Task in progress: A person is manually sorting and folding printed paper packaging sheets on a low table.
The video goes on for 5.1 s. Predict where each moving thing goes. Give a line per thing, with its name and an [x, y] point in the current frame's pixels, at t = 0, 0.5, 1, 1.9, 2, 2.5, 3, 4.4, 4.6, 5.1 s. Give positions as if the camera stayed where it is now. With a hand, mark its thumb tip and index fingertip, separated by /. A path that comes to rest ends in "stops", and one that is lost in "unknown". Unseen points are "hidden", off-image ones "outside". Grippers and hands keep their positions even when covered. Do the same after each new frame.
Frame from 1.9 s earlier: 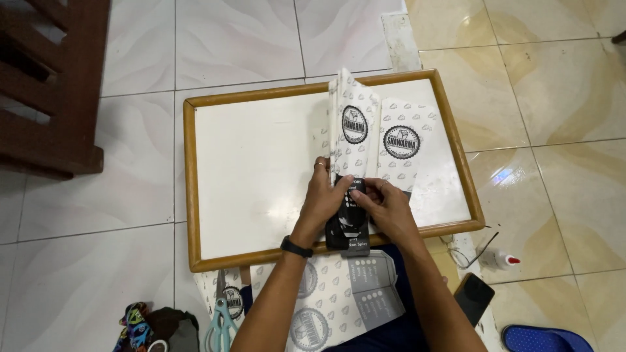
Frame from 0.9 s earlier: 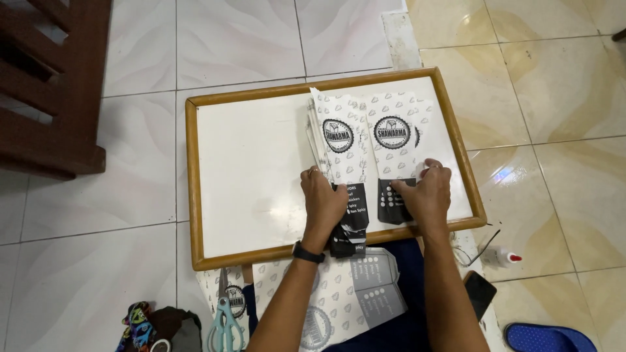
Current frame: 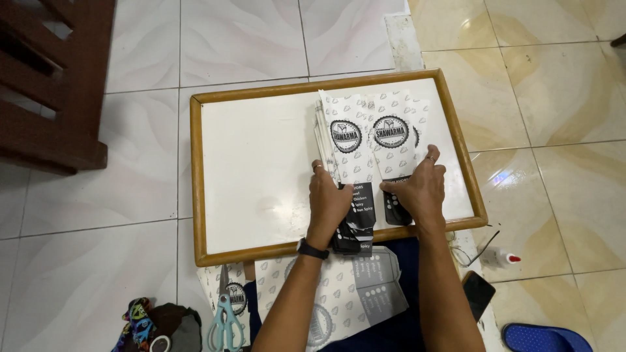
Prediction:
thick stack of shawarma wrappers: [347, 168] [340, 178] [347, 187] [368, 168] [352, 173] [329, 205] [310, 203] [314, 183] stops
thin stack of shawarma wrappers: [396, 158] [408, 158] [365, 177] hidden hidden hidden hidden hidden hidden hidden
shawarma wrapper: hidden hidden hidden hidden hidden [341, 224] [362, 197] hidden hidden hidden
left hand: [349, 186]/[318, 163] [346, 197]/[340, 184] [345, 187]/[338, 180] [363, 190]/[330, 178] [366, 187]/[348, 169] [343, 234]/[336, 210] [321, 226]/[312, 204] [329, 207]/[317, 188] [341, 200]/[325, 174] [329, 203]/[315, 185]
right hand: [383, 190]/[433, 149] [389, 186]/[435, 147] [344, 218]/[364, 157] [383, 193]/[401, 146] [361, 200]/[372, 157] [347, 222]/[362, 198] [348, 193]/[365, 179] [396, 152]/[407, 155] [358, 177]/[366, 174] [395, 159]/[417, 147]

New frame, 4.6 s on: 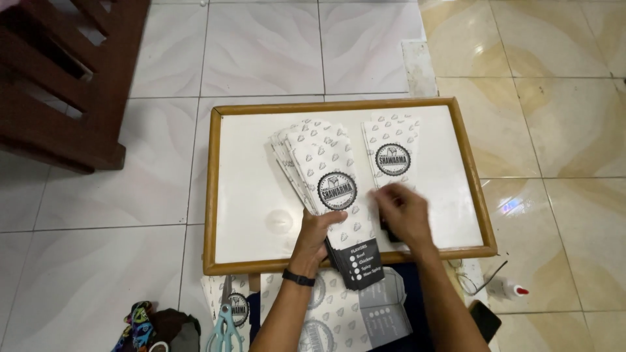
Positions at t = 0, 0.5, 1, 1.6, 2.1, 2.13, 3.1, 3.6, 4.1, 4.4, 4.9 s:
thick stack of shawarma wrappers: [333, 199] [328, 200] [327, 202] [327, 202] [328, 205] [328, 206] [320, 203] [326, 205] [327, 205] [317, 199] [323, 199]
shawarma wrapper: hidden hidden hidden [334, 208] [399, 178] [403, 179] [397, 181] hidden hidden hidden hidden
shawarma wrapper: hidden hidden hidden hidden hidden hidden [346, 207] [401, 182] hidden hidden hidden
shawarma wrapper: hidden hidden hidden hidden hidden hidden hidden [334, 211] [404, 181] [404, 181] hidden
shawarma wrapper: hidden hidden hidden hidden hidden hidden hidden hidden [334, 210] [361, 190] [407, 177]
left hand: [350, 217]/[336, 190] [338, 219]/[325, 201] [336, 224]/[326, 206] [335, 221]/[327, 204] [333, 221]/[322, 205] [333, 222]/[322, 205] [338, 224]/[326, 205] [341, 232]/[330, 208] [343, 232]/[330, 208] [332, 212]/[326, 202] [341, 220]/[330, 203]
right hand: [368, 196]/[376, 193] [405, 180]/[427, 170] [405, 183]/[430, 169] [406, 185]/[426, 175] [407, 184]/[415, 188] [408, 186]/[422, 184] [356, 219]/[368, 216] [348, 228]/[364, 221] [407, 194]/[427, 186] [370, 202]/[382, 206] [417, 186]/[419, 197]

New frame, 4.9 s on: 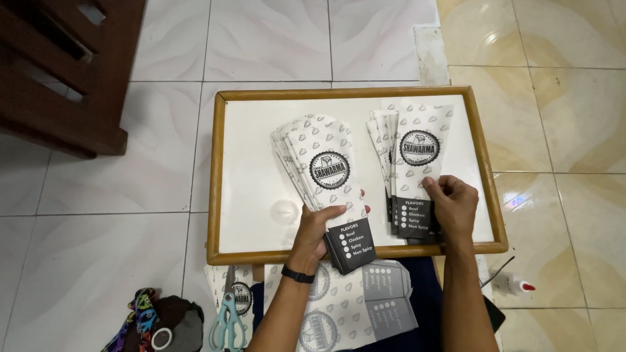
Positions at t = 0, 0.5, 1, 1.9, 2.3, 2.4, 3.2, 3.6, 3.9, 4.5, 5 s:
thick stack of shawarma wrappers: [331, 189] [326, 188] [316, 186] [325, 187] [329, 189] [328, 189] [304, 184] [295, 182] [302, 180] [320, 184] [327, 185]
shawarma wrapper: [335, 190] [371, 192] [520, 168] hidden hidden hidden hidden hidden hidden hidden hidden
shawarma wrapper: hidden hidden [350, 194] [393, 176] [405, 172] [405, 172] [405, 172] [405, 172] hidden hidden hidden
shawarma wrapper: hidden hidden hidden [328, 186] [337, 190] [343, 189] [450, 186] [518, 163] [418, 167] hidden hidden
shawarma wrapper: hidden hidden hidden hidden hidden hidden [351, 201] [326, 176] [336, 179] [400, 169] [407, 172]
shawarma wrapper: hidden hidden hidden hidden hidden hidden hidden hidden hidden [324, 187] [340, 191]
left hand: [349, 211]/[337, 193] [361, 205]/[344, 184] [342, 200]/[323, 191] [347, 211]/[333, 195] [351, 218]/[332, 194] [347, 212]/[331, 195] [324, 199]/[327, 199] [314, 194]/[316, 193] [333, 202]/[304, 182] [344, 204]/[320, 187] [353, 212]/[334, 191]
right hand: [428, 178]/[429, 190] [381, 202]/[386, 214] [535, 200]/[521, 197] [404, 185]/[411, 190] [360, 213]/[370, 206] [360, 210]/[369, 207] [478, 183]/[483, 189] [505, 182]/[511, 185] [432, 183]/[439, 187] [408, 181]/[414, 187] [355, 208]/[369, 204]

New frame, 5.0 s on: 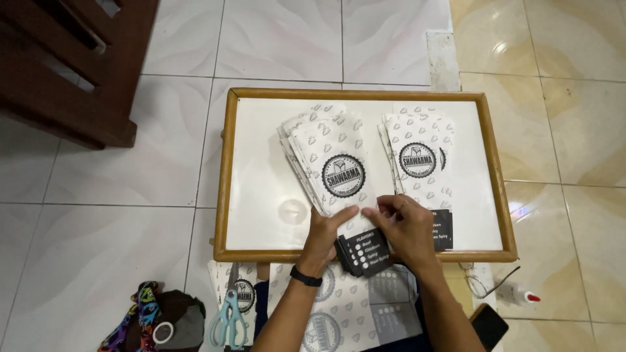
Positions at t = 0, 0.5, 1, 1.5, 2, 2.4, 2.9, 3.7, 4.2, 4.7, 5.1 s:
thick stack of shawarma wrappers: [337, 186] [341, 189] [338, 190] [336, 188] [318, 185] [319, 183] [328, 185] [334, 188] [332, 190] [341, 191] [339, 190]
shawarma wrapper: [349, 193] [418, 178] hidden hidden hidden hidden hidden hidden hidden hidden hidden
shawarma wrapper: hidden [349, 193] [418, 174] [420, 178] [420, 178] hidden hidden hidden hidden hidden hidden
shawarma wrapper: hidden hidden [343, 195] [383, 190] [468, 178] [428, 176] hidden hidden hidden hidden hidden
shawarma wrapper: hidden hidden hidden hidden [357, 186] [360, 185] [406, 175] hidden hidden hidden hidden
shawarma wrapper: hidden hidden hidden hidden hidden hidden [333, 190] [416, 174] [421, 177] hidden hidden
shawarma wrapper: hidden hidden hidden hidden hidden hidden hidden [338, 192] [373, 186] [424, 179] hidden
shawarma wrapper: hidden hidden hidden hidden hidden hidden hidden hidden hidden [352, 198] [428, 181]
left hand: [363, 214]/[344, 192] [358, 213]/[340, 189] [348, 207]/[332, 192] [366, 210]/[346, 184] [343, 198]/[311, 185] [347, 199]/[317, 180] [350, 191]/[323, 177] [345, 204]/[329, 185] [354, 199]/[339, 190] [361, 211]/[345, 187] [347, 204]/[331, 192]
right hand: [364, 210]/[378, 207] [414, 191]/[427, 188] [435, 185]/[438, 192] [396, 204]/[397, 200] [494, 194]/[496, 192] [447, 187]/[453, 188] [415, 187]/[418, 192] [432, 182]/[438, 189] [394, 197]/[399, 199] [366, 219]/[381, 211] [439, 193]/[458, 186]

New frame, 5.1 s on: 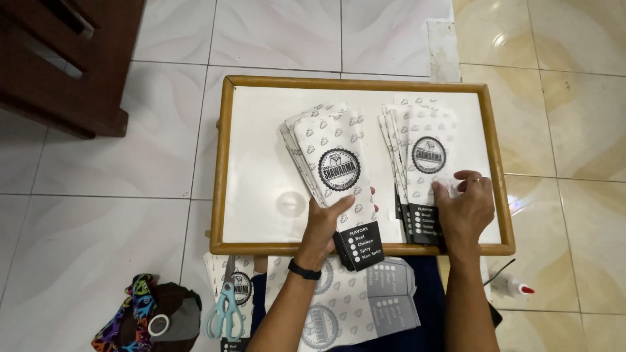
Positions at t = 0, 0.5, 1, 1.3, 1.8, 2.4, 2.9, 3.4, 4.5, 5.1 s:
shawarma wrapper: [343, 188] [364, 184] [425, 170] [425, 170] hidden hidden hidden hidden hidden hidden
shawarma wrapper: hidden hidden [349, 188] [389, 173] [424, 174] hidden hidden hidden hidden hidden
shawarma wrapper: hidden hidden hidden hidden [354, 194] [432, 173] [426, 172] [426, 172] hidden hidden
shawarma wrapper: hidden hidden hidden hidden hidden [349, 190] [390, 185] [478, 160] hidden hidden
shawarma wrapper: hidden hidden hidden hidden hidden hidden hidden hidden [352, 193] [424, 172]
left hand: [346, 196]/[329, 185] [353, 198]/[343, 185] [353, 197]/[335, 177] [351, 190]/[339, 178] [358, 199]/[344, 184] [348, 203]/[333, 189] [358, 201]/[337, 178] [349, 193]/[335, 175] [363, 202]/[347, 179] [358, 201]/[341, 178]
right hand: [439, 186]/[458, 179] [379, 200]/[391, 200] [413, 188]/[428, 187] [401, 189]/[410, 191] [365, 212]/[383, 205] [446, 182]/[447, 191] [405, 194]/[409, 194] [480, 175]/[486, 181] [406, 194]/[415, 191] [437, 186]/[450, 185]

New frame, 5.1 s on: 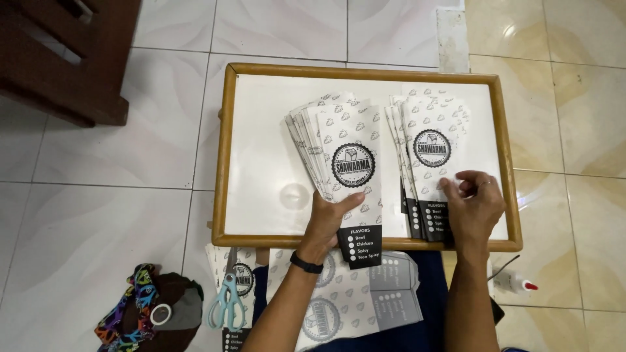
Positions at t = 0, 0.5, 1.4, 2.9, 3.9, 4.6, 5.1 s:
shawarma wrapper: [355, 184] [425, 165] hidden hidden hidden hidden hidden
shawarma wrapper: hidden [352, 181] [431, 157] hidden hidden hidden hidden
shawarma wrapper: hidden hidden hidden hidden [352, 176] [424, 170] hidden
shawarma wrapper: hidden hidden hidden hidden hidden [351, 178] [433, 173]
left hand: [365, 195]/[348, 171] [359, 190]/[345, 171] [349, 200]/[335, 184] [363, 187]/[344, 174] [365, 190]/[343, 172] [358, 191]/[340, 177] [367, 192]/[347, 171]
right hand: [446, 180]/[460, 179] [439, 178]/[447, 183] [438, 172]/[448, 175] [378, 195]/[382, 197] [438, 182]/[452, 185] [432, 185]/[444, 188] [448, 183]/[452, 190]

